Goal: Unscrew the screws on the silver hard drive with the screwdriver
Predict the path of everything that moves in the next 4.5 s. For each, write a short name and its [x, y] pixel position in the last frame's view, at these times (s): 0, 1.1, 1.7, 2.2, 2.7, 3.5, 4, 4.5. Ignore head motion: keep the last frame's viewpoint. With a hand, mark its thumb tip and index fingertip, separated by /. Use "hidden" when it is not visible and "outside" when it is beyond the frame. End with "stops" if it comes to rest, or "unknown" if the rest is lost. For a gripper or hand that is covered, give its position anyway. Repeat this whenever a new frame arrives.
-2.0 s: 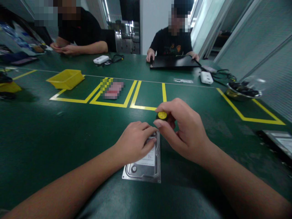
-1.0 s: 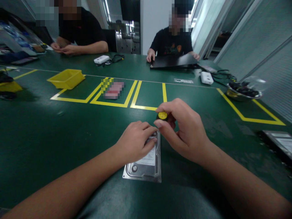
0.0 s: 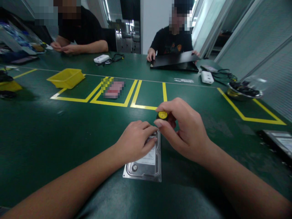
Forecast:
black and yellow screwdriver: [162, 117] [164, 114] [167, 113] [173, 112] [169, 112] [171, 111] [170, 111] [168, 112]
right hand: [158, 123]/[156, 114] [167, 114]/[160, 105] [168, 111]/[167, 106] [165, 108]/[177, 109] [172, 105]/[167, 99] [186, 106]/[174, 103] [182, 105]/[172, 104] [179, 110]/[163, 100]

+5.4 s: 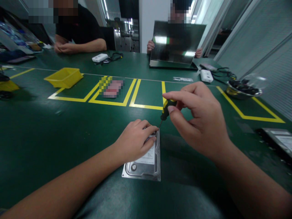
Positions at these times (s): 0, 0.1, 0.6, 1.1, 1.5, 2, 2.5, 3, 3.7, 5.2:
right hand: [174, 107]/[163, 97] [172, 107]/[163, 97] [169, 106]/[164, 97] [171, 106]/[164, 97] [176, 105]/[164, 96] [178, 106]/[164, 100] [179, 107]/[162, 102] [178, 108]/[162, 104] [174, 113]/[160, 107] [171, 113]/[162, 108]

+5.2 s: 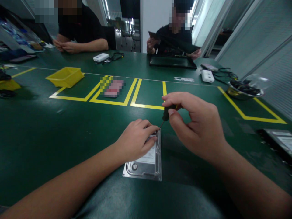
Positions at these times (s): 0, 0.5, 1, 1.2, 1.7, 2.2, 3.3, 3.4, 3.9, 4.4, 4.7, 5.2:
black and yellow screwdriver: [167, 113] [166, 113] [166, 113] [166, 113] [166, 112] [169, 111] [170, 110] [170, 110] [170, 111] [170, 111] [171, 111] [207, 93]
right hand: [173, 113]/[164, 108] [173, 113]/[164, 108] [172, 114]/[163, 110] [173, 114]/[162, 111] [170, 107]/[159, 101] [176, 105]/[168, 98] [182, 104]/[169, 99] [182, 104]/[169, 98] [170, 106]/[167, 96] [167, 106]/[169, 97] [167, 107]/[170, 97] [199, 101]/[206, 65]

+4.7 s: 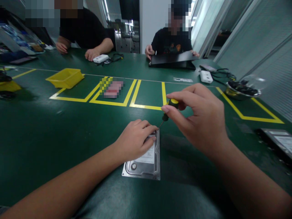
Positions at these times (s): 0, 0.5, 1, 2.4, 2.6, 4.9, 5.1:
black and yellow screwdriver: [168, 111] [202, 94] [181, 137] [184, 126] [184, 125] [183, 123] [183, 123]
silver hard drive: [143, 153] [143, 153] [143, 153] [143, 153] [144, 153] [151, 139] [151, 139]
left hand: [155, 137]/[158, 130] [155, 137]/[159, 130] [154, 138]/[159, 130] [155, 139]/[157, 130] [158, 161]/[158, 129] [140, 126]/[140, 118] [140, 126]/[141, 119]
right hand: [165, 107]/[167, 97] [194, 101]/[200, 67] [190, 154]/[168, 132] [183, 136]/[179, 126] [184, 136]/[182, 126] unknown

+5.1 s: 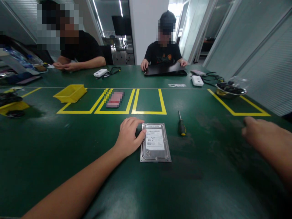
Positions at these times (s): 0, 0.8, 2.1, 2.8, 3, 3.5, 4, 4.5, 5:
left hand: [144, 130]/[144, 124] [146, 139]/[146, 138] [143, 133]/[146, 131] [142, 131]/[143, 131] [142, 130]/[143, 131] [142, 130]/[142, 132] [142, 132]/[142, 134] [143, 137]/[144, 139] [143, 137]/[144, 140]
right hand: [240, 124]/[239, 125] [155, 140]/[153, 129] [149, 135]/[151, 131] [146, 153]/[145, 155] [146, 157]/[145, 156] [145, 159]/[143, 156] [145, 160]/[141, 155] stops

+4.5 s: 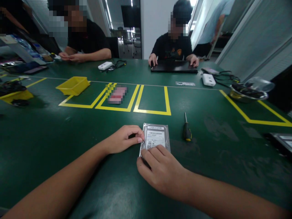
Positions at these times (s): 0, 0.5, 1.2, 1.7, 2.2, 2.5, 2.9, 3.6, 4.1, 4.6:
black and yellow screwdriver: [187, 130] [187, 130] [187, 130] [187, 130] [187, 130] [187, 130] [186, 124] [185, 122] [183, 117] [161, 125]
right hand: [143, 166]/[139, 161] [142, 168]/[138, 161] [142, 168]/[138, 161] [143, 168]/[138, 161] [143, 168]/[138, 160] [144, 168]/[140, 161] [187, 135]/[183, 137] [184, 131]/[183, 129] [174, 129]/[170, 115] [149, 132]/[160, 128]

